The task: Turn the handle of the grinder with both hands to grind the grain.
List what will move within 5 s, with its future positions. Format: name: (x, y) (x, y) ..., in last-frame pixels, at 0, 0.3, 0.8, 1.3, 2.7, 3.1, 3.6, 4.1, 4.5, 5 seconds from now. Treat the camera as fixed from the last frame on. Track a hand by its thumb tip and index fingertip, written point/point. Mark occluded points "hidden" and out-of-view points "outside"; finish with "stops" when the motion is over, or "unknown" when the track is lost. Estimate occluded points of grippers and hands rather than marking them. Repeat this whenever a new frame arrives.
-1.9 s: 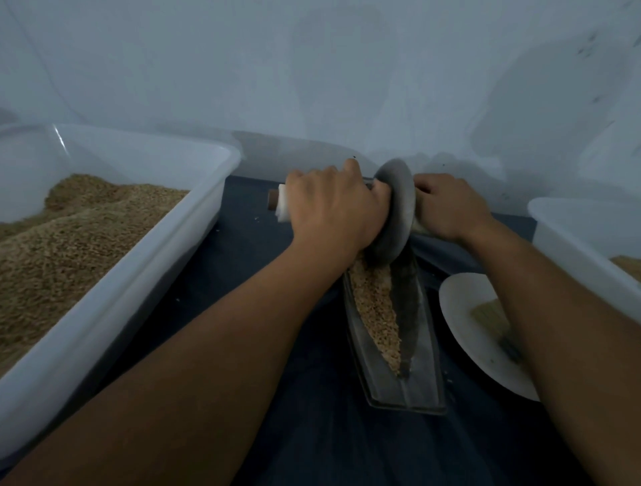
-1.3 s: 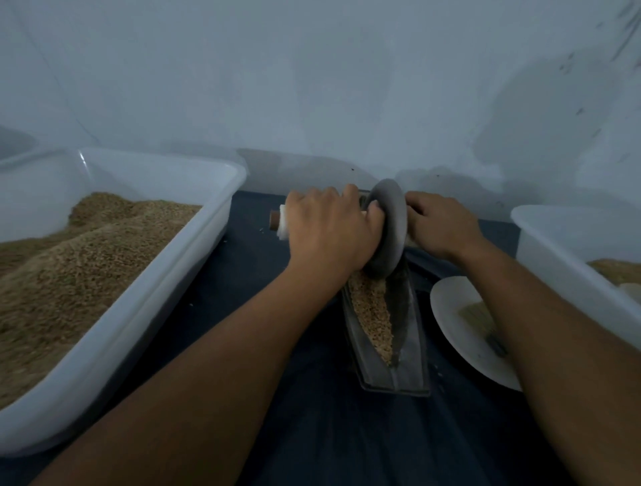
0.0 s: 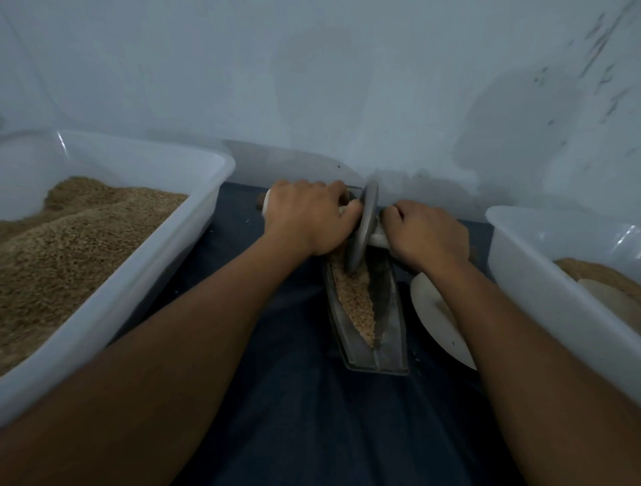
metal grinding wheel with axle handle: (365, 226) (366, 220) (370, 214) (371, 212) (367, 251) (374, 264) (380, 272) (368, 255) (360, 241) (364, 225)
left hand: (360, 198)/(344, 198) (359, 191)/(338, 197) (359, 184)/(332, 200) (359, 182)/(333, 204) (364, 215)/(331, 217) (366, 206)/(329, 218) (370, 217)/(326, 236) (354, 214)/(321, 226) (347, 201)/(319, 214) (350, 184)/(326, 194)
right hand: (394, 205)/(402, 227) (389, 199)/(399, 221) (387, 195)/(390, 216) (388, 197)/(390, 218) (395, 221)/(407, 254) (389, 227)/(402, 269) (392, 239)/(397, 279) (391, 216)/(406, 244) (373, 204)/(386, 217) (379, 195)/(386, 214)

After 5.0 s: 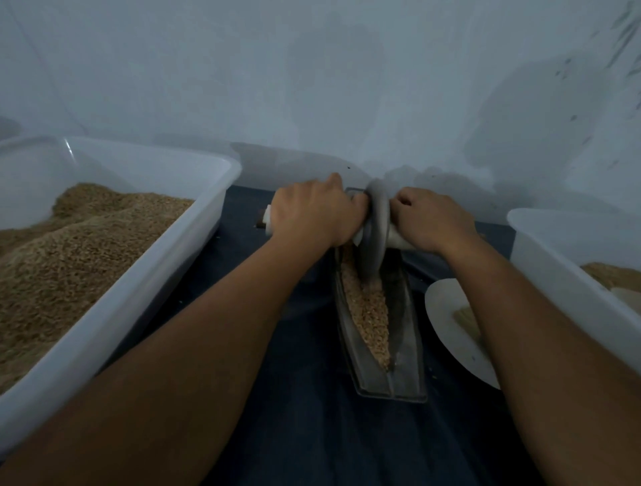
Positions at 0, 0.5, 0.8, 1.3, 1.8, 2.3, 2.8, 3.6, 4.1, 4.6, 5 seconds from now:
metal grinding wheel with axle handle: (376, 230) (378, 215) (375, 212) (377, 221) (380, 235) (377, 246) (375, 244) (382, 221) (371, 213) (355, 218) (378, 229)
left hand: (361, 188)/(334, 198) (361, 175)/(337, 181) (357, 174)/(337, 183) (359, 183)/(336, 200) (363, 200)/(339, 213) (365, 211)/(343, 221) (364, 210)/(343, 220) (368, 185)/(346, 194) (357, 182)/(337, 197) (345, 190)/(330, 205) (369, 192)/(348, 194)
right hand: (391, 198)/(399, 218) (391, 188)/(391, 207) (386, 187)/(390, 206) (385, 193)/(390, 209) (391, 205)/(394, 212) (399, 218)/(405, 235) (395, 214)/(404, 231) (395, 198)/(392, 210) (384, 184)/(390, 198) (378, 184)/(391, 203) (404, 205)/(413, 231)

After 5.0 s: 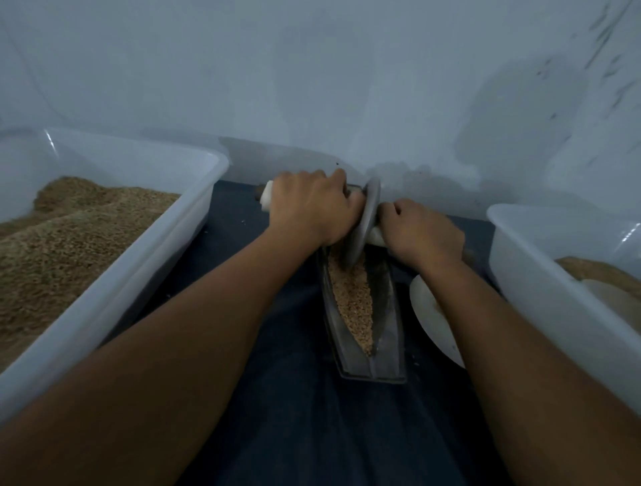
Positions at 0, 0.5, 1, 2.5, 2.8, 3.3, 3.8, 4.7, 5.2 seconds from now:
metal grinding wheel with axle handle: (365, 223) (362, 233) (361, 237) (365, 215) (364, 220) (362, 233) (360, 242) (368, 261) (374, 271)
left hand: (356, 187)/(335, 190) (352, 199)/(332, 203) (353, 205)/(332, 208) (352, 179)/(334, 193) (354, 185)/(332, 200) (352, 199)/(331, 210) (355, 211)/(333, 217) (360, 219)/(330, 226) (351, 215)/(324, 221)
right hand: (390, 200)/(398, 226) (388, 208)/(395, 231) (388, 212)/(397, 232) (377, 197)/(383, 220) (380, 197)/(394, 228) (386, 203)/(390, 231) (383, 215)/(388, 220) (380, 233)/(383, 251) (393, 266)/(395, 253)

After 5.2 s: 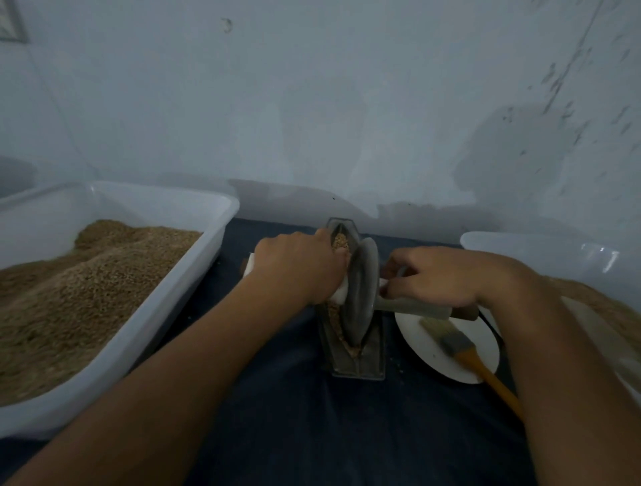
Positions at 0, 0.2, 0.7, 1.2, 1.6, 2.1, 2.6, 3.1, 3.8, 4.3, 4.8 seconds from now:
metal grinding wheel with axle handle: (362, 292) (362, 291) (351, 281) (349, 277) (347, 268) (350, 256) (350, 246) (353, 239) (352, 252) (352, 266) (356, 276)
left hand: (340, 246)/(319, 251) (336, 242)/(319, 250) (327, 242)/(318, 253) (318, 243)/(298, 260) (312, 241)/(300, 257) (319, 223)/(307, 250) (322, 214)/(308, 237) (327, 208)/(313, 229) (323, 226)/(314, 247) (322, 238)/(311, 253) (327, 252)/(313, 265)
right hand: (376, 287)/(379, 276) (375, 286)/(381, 276) (365, 274)/(375, 274) (373, 281)/(369, 273) (356, 245)/(375, 263) (360, 235)/(378, 252) (363, 226)/(377, 244) (365, 227)/(372, 241) (369, 231)/(382, 252) (372, 245)/(384, 265) (369, 256)/(386, 275)

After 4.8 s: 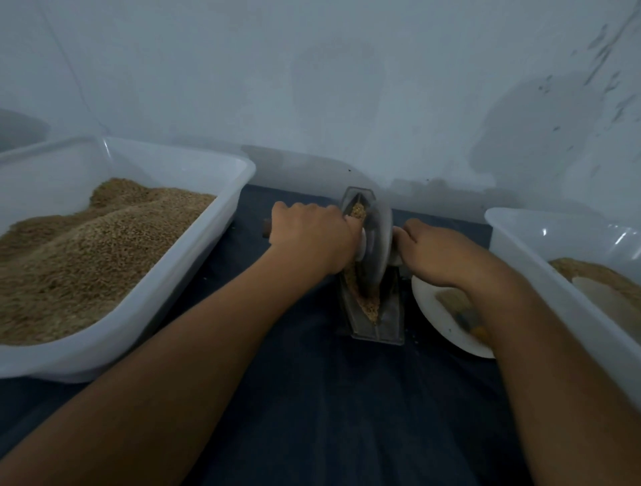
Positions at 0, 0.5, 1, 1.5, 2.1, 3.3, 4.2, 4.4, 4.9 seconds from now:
metal grinding wheel with axle handle: (376, 246) (380, 253) (374, 241) (371, 228) (371, 216) (372, 213) (372, 241) stops
left hand: (347, 219)/(332, 232) (349, 224)/(333, 236) (346, 205)/(331, 227) (350, 192)/(331, 217) (353, 183)/(329, 203) (357, 181)/(332, 201) (356, 210)/(332, 226) (356, 214)/(332, 230) (355, 205)/(334, 225)
right hand: (390, 226)/(406, 246) (394, 233)/(412, 251) (388, 219)/(402, 244) (388, 208)/(397, 224) (377, 205)/(383, 215) (384, 211)/(386, 224) (397, 218)/(397, 231) (398, 220)/(399, 238) (393, 214)/(391, 218)

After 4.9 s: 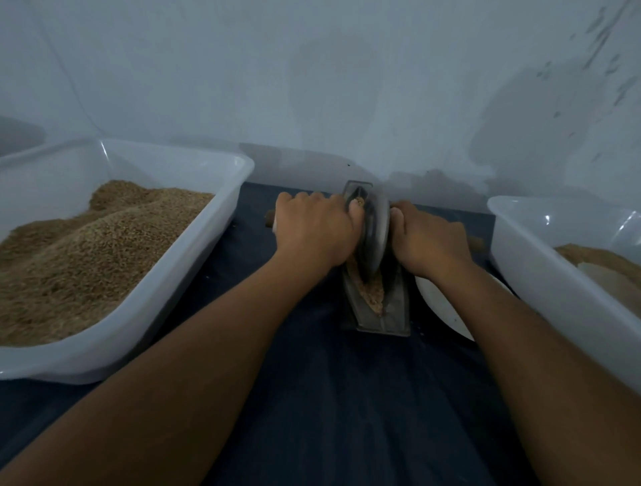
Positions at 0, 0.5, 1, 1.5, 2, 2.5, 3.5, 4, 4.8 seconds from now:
metal grinding wheel with axle handle: (375, 233) (367, 217) (374, 208) (375, 210) (372, 224) (378, 234) (384, 250) (380, 245) (374, 224)
left hand: (355, 197)/(334, 219) (343, 187)/(328, 213) (354, 176)/(335, 194) (356, 176)/(339, 199) (356, 193)/(335, 213) (365, 206)/(338, 212) (362, 214)/(333, 233) (358, 205)/(332, 231) (351, 189)/(331, 216)
right hand: (394, 206)/(392, 211) (384, 188)/(387, 195) (382, 194)/(383, 193) (390, 191)/(388, 198) (392, 198)/(391, 209) (396, 209)/(395, 220) (398, 226)/(410, 241) (392, 223)/(409, 237) (386, 200)/(399, 216)

